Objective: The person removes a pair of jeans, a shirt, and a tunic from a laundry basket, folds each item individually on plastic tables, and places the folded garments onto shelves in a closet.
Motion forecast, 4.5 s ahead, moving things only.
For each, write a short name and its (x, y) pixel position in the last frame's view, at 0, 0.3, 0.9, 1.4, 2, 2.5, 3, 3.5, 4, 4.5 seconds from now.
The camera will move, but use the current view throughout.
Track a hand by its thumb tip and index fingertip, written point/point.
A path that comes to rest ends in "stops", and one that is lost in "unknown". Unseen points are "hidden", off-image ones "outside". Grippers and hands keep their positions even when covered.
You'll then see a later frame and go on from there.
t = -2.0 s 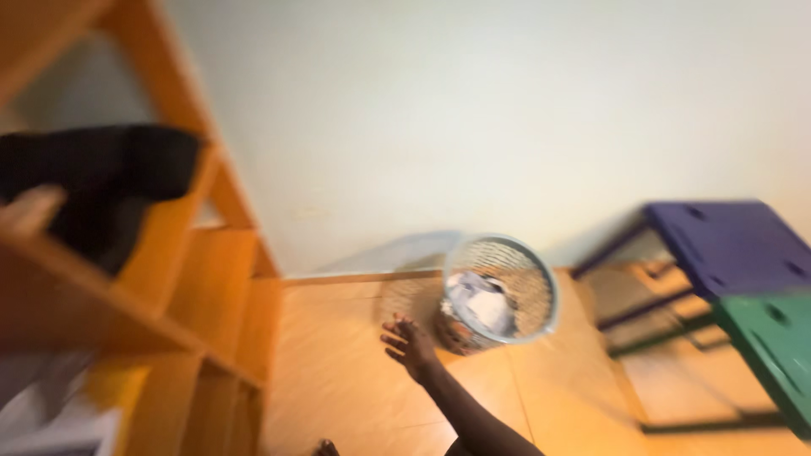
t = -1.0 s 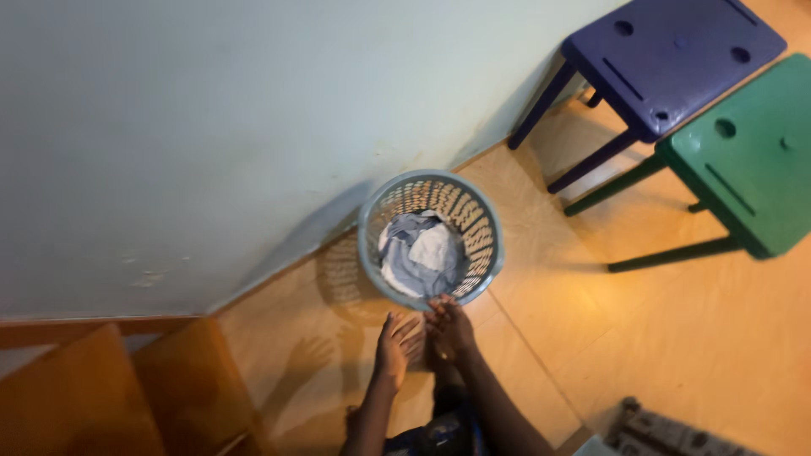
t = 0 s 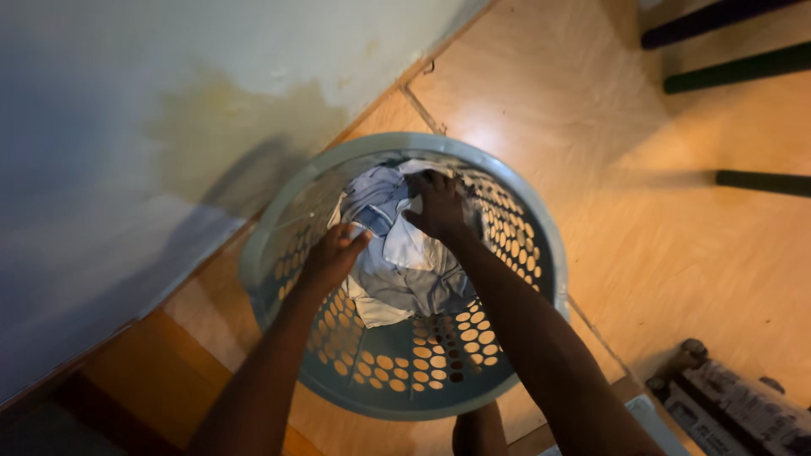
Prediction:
light blue jeans: (403, 243) (407, 226) (378, 268) hidden hidden hidden hidden hidden hidden hidden
left hand: (370, 237)/(351, 230) (380, 196)/(360, 177) (350, 344)/(329, 309) outside unknown
right hand: (409, 214)/(419, 177) (409, 206)/(418, 162) (355, 373)/(361, 363) unknown

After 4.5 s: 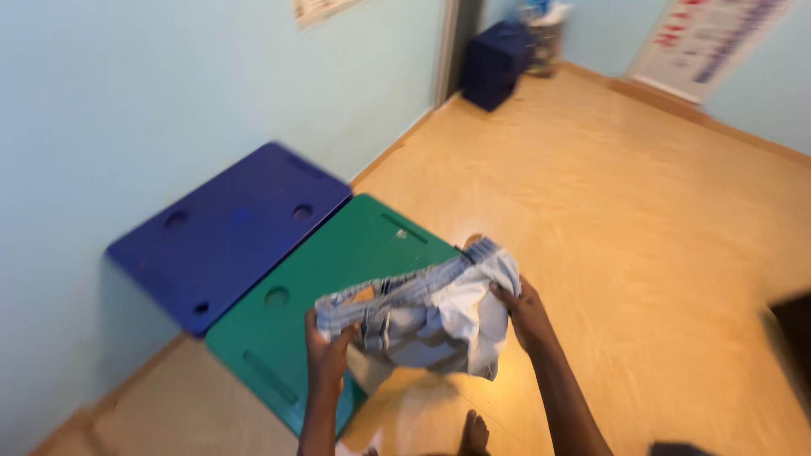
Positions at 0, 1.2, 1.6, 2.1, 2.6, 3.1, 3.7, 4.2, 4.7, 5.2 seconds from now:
light blue jeans: (421, 323) (326, 260) (332, 267) (318, 272) (318, 274) stops
left hand: (355, 325)/(332, 305) (256, 232)/(209, 231) (376, 357)/(341, 353) (398, 310)/(379, 314) (414, 305)/(416, 316) (411, 350)/(410, 355) outside outside outside (54, 331)/(98, 325)
right hand: (494, 285)/(491, 275) (308, 179)/(308, 154) (417, 307)/(409, 272) (434, 295)/(436, 267) (439, 258)/(438, 268) (444, 292)/(446, 287) (323, 427)/(316, 434) (230, 403)/(228, 404) (195, 373)/(199, 369) (204, 298)/(215, 294)

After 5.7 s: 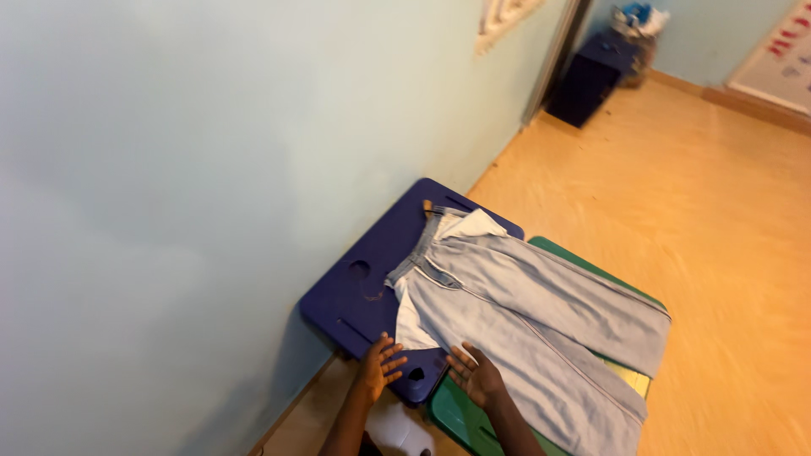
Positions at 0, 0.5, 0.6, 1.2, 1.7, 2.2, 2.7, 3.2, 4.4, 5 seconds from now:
light blue jeans: (526, 317) (503, 325) (497, 328) (482, 334) (470, 344) (474, 336) (467, 321) (467, 321) (487, 301) (510, 292)
left hand: (383, 335)/(392, 338) (384, 300)/(372, 306) (381, 297)/(374, 301) (355, 307)/(352, 302) (333, 304)/(338, 306) (374, 254)/(389, 265) (456, 397)/(468, 422) (527, 417)/(537, 440) (537, 373)/(540, 377) (583, 327)/(576, 322)
right hand: (472, 345)/(462, 340) (475, 370)/(468, 377) (482, 377)/(471, 378) (474, 418)/(464, 428) (485, 405)/(475, 401) (501, 308)/(490, 300) outside outside (605, 381)/(601, 387) (644, 305)/(625, 314)

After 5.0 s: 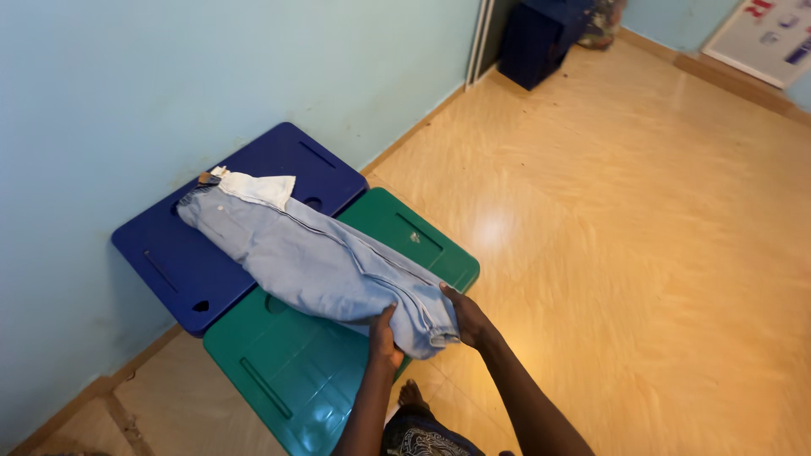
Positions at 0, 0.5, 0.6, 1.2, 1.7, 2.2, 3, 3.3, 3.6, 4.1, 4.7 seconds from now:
light blue jeans: (323, 262) (369, 253) (358, 246) (339, 255) (341, 282) (318, 269) (330, 282) (325, 272) (306, 267) (303, 255) (317, 253)
left hand: (392, 305)/(398, 299) (433, 278)/(422, 269) (433, 283)/(427, 280) (434, 303)/(434, 307) (439, 360)/(415, 377) (417, 342)/(409, 364) (431, 356)/(431, 360) (409, 349)/(418, 349) (360, 337)/(369, 331) (424, 327)/(409, 311) (388, 329)/(382, 313)
right hand: (441, 288)/(427, 295) (469, 242)/(464, 247) (464, 248)/(460, 253) (444, 282)/(445, 285) (462, 290)/(462, 292) (436, 311)/(443, 296) (445, 299)/(447, 301) (435, 282)/(437, 290) (393, 254)/(393, 269) (407, 318)/(386, 307) (423, 267)/(409, 263)

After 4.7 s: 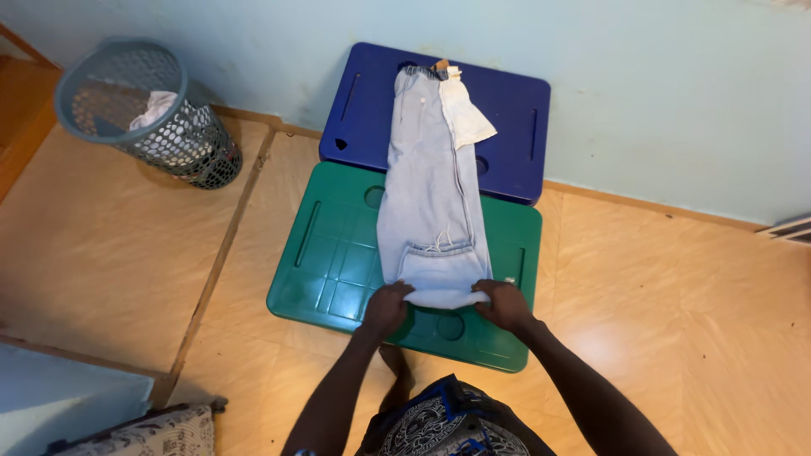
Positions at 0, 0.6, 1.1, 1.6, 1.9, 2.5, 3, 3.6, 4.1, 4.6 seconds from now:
light blue jeans: (435, 196) (437, 243) (426, 214) (432, 219) (431, 225) (434, 258) (433, 235) (428, 227) (430, 228) (429, 253)
left hand: (400, 302)/(412, 288) (402, 335)/(403, 324) (394, 257)/(388, 234) (424, 322)/(425, 273) (415, 324)/(427, 281) (393, 335)/(401, 321) (382, 271)/(384, 259) (422, 298)/(424, 256) (396, 290)/(405, 253) (395, 285)/(392, 274)
right hand: (478, 307)/(474, 290) (488, 328)/(488, 308) (458, 245)/(479, 225) (436, 312)/(437, 266) (466, 330)/(445, 276) (479, 337)/(475, 321) (480, 265)/(484, 248) (432, 305)/(428, 256) (468, 282)/(454, 261) (465, 282)/(466, 263)

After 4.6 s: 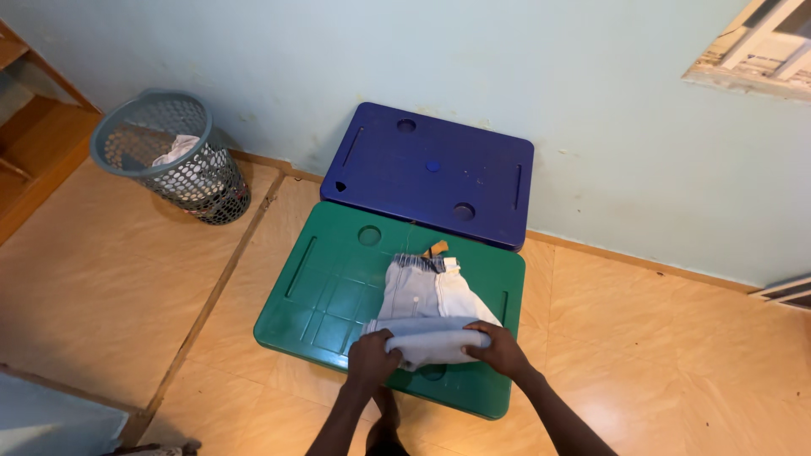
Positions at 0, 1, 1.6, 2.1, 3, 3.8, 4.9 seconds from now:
light blue jeans: (428, 319) (428, 310) (432, 314) (439, 314) outside outside outside
left hand: (395, 351)/(392, 339) (438, 326)/(436, 297) (427, 321)/(412, 283) (417, 319)/(396, 322) outside outside outside
right hand: (463, 350)/(465, 331) (443, 292)/(456, 270) (434, 321)/(454, 287) (458, 316)/(492, 301) outside outside outside

